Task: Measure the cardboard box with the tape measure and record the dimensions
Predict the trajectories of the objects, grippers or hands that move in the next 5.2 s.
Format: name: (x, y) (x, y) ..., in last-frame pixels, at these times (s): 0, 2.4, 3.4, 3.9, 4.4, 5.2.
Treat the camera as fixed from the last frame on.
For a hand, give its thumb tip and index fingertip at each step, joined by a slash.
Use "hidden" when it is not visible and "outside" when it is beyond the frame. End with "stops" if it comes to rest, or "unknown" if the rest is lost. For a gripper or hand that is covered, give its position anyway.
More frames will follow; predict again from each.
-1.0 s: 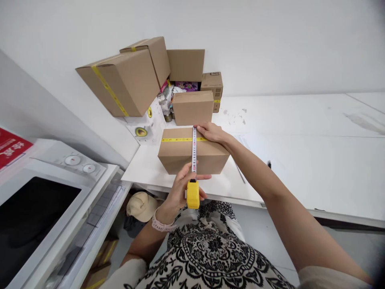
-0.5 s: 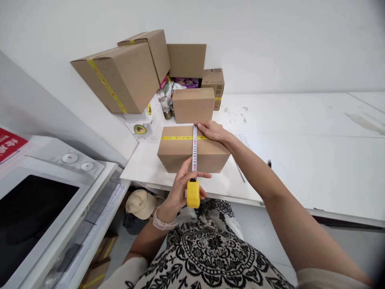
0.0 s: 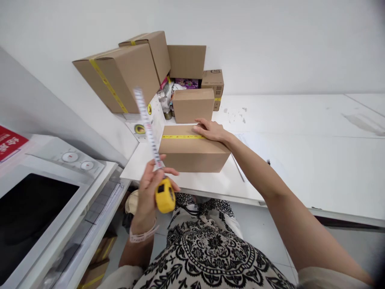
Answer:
cardboard box with yellow tape: (194, 148) (196, 159) stops
yellow tape measure: (165, 196) hidden hidden hidden (163, 149) (163, 149)
white paper sheets with writing: (245, 162) (245, 162) (256, 152) (243, 131) (191, 146) (190, 143)
black and clear pen: (268, 163) (268, 163) (286, 166) outside (223, 148) (227, 143)
left hand: (164, 168)/(162, 157) (177, 130)/(172, 125) (253, 172)/(249, 167) (231, 164)/(228, 158) (184, 169)/(179, 157) (205, 173)/(206, 164)
right hand: (194, 128)/(194, 121) (254, 163)/(250, 162) (288, 163)/(282, 156) (382, 171)/outside (216, 137)/(202, 140) (201, 151)/(210, 153)

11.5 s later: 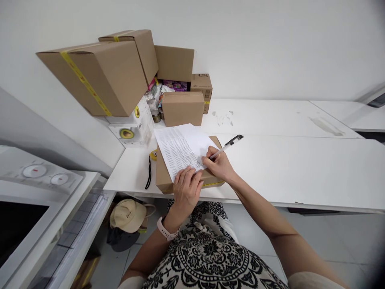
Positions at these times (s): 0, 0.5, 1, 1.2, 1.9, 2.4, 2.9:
white paper sheets with writing: (184, 149) (184, 149) (184, 149) (184, 149) (184, 149) (187, 151) (196, 150)
black and clear pen: (224, 149) (223, 149) (223, 148) (231, 148) (246, 153) (245, 172) (252, 154)
left hand: (200, 179)/(201, 172) (200, 179)/(202, 172) (200, 179)/(202, 171) (200, 179)/(203, 171) (200, 179)/(203, 172) (180, 181)/(180, 171) (180, 185)/(185, 182)
right hand: (203, 158)/(210, 161) (203, 158)/(210, 161) (203, 159)/(210, 161) (204, 153)/(211, 158) (205, 150)/(209, 154) (209, 149)/(207, 150) (222, 141)/(225, 145)

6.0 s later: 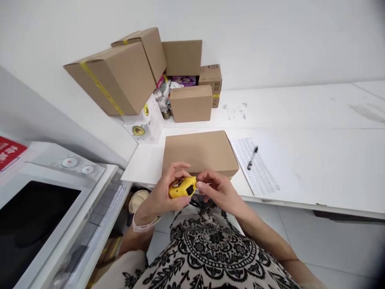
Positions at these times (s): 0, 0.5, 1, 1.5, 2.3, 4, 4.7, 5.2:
yellow tape measure: (183, 188) (158, 170) (147, 158) (151, 157) (152, 155) (213, 207) (210, 210) (208, 207)
left hand: (190, 198)/(190, 169) (162, 174)/(164, 161) (150, 154)/(150, 152) (155, 153)/(156, 152) (156, 152)/(158, 152) (225, 204)/(224, 188) (214, 202)/(215, 182) (211, 197)/(214, 182)
right hand: (196, 184)/(197, 184) (251, 154)/(255, 163) (229, 145)/(236, 153) (226, 147)/(232, 153) (227, 147)/(233, 155) (198, 130)/(207, 128) (204, 134)/(206, 132) (199, 131)/(202, 129)

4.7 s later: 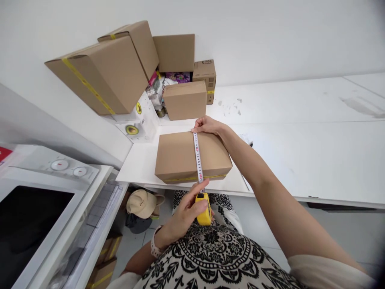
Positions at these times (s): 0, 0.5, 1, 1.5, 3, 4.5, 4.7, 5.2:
cardboard box with yellow tape: (192, 157) (192, 157) (192, 157) (193, 156) (193, 137) stops
yellow tape measure: (203, 209) (202, 206) (154, 201) (151, 178) (200, 178) (219, 180) (218, 176) (212, 166)
left hand: (207, 200)/(209, 180) (204, 196)/(208, 180) (155, 192)/(149, 179) (146, 173)/(152, 157) (200, 167)/(206, 160) (224, 188)/(224, 162) (220, 180)/(227, 169) (234, 179)/(238, 169)
right hand: (196, 132)/(199, 129) (192, 129)/(196, 127) (239, 157)/(232, 157) (226, 164)/(231, 150) (194, 116)/(200, 123) (240, 166)/(237, 163) (251, 152)/(254, 154) (251, 151)/(245, 149)

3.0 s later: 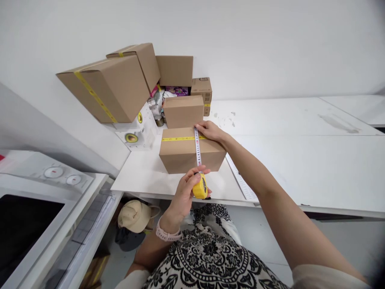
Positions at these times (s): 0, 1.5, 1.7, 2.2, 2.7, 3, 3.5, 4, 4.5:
yellow tape measure: (200, 186) (217, 189) (216, 185) (210, 175) stops
white paper sheets with writing: (250, 181) (250, 181) (250, 181) (250, 181) (257, 163) (248, 161) (242, 157) stops
black and clear pen: (247, 158) (247, 158) (247, 158) (254, 159) (290, 151) (274, 157) (285, 170) (274, 169) (273, 166)
left hand: (201, 174)/(206, 168) (222, 197)/(222, 171) (218, 189)/(224, 178) (231, 188)/(235, 178) (244, 195)/(245, 181) (249, 198)/(245, 177) (250, 199)/(249, 178) stops
right hand: (194, 127)/(199, 133) (237, 175)/(234, 172) (247, 162)/(249, 163) (247, 161)/(241, 159) (264, 155)/(267, 159) (259, 158)/(249, 159) (254, 166)/(252, 169) (252, 168)/(255, 172) (250, 169)/(252, 170)

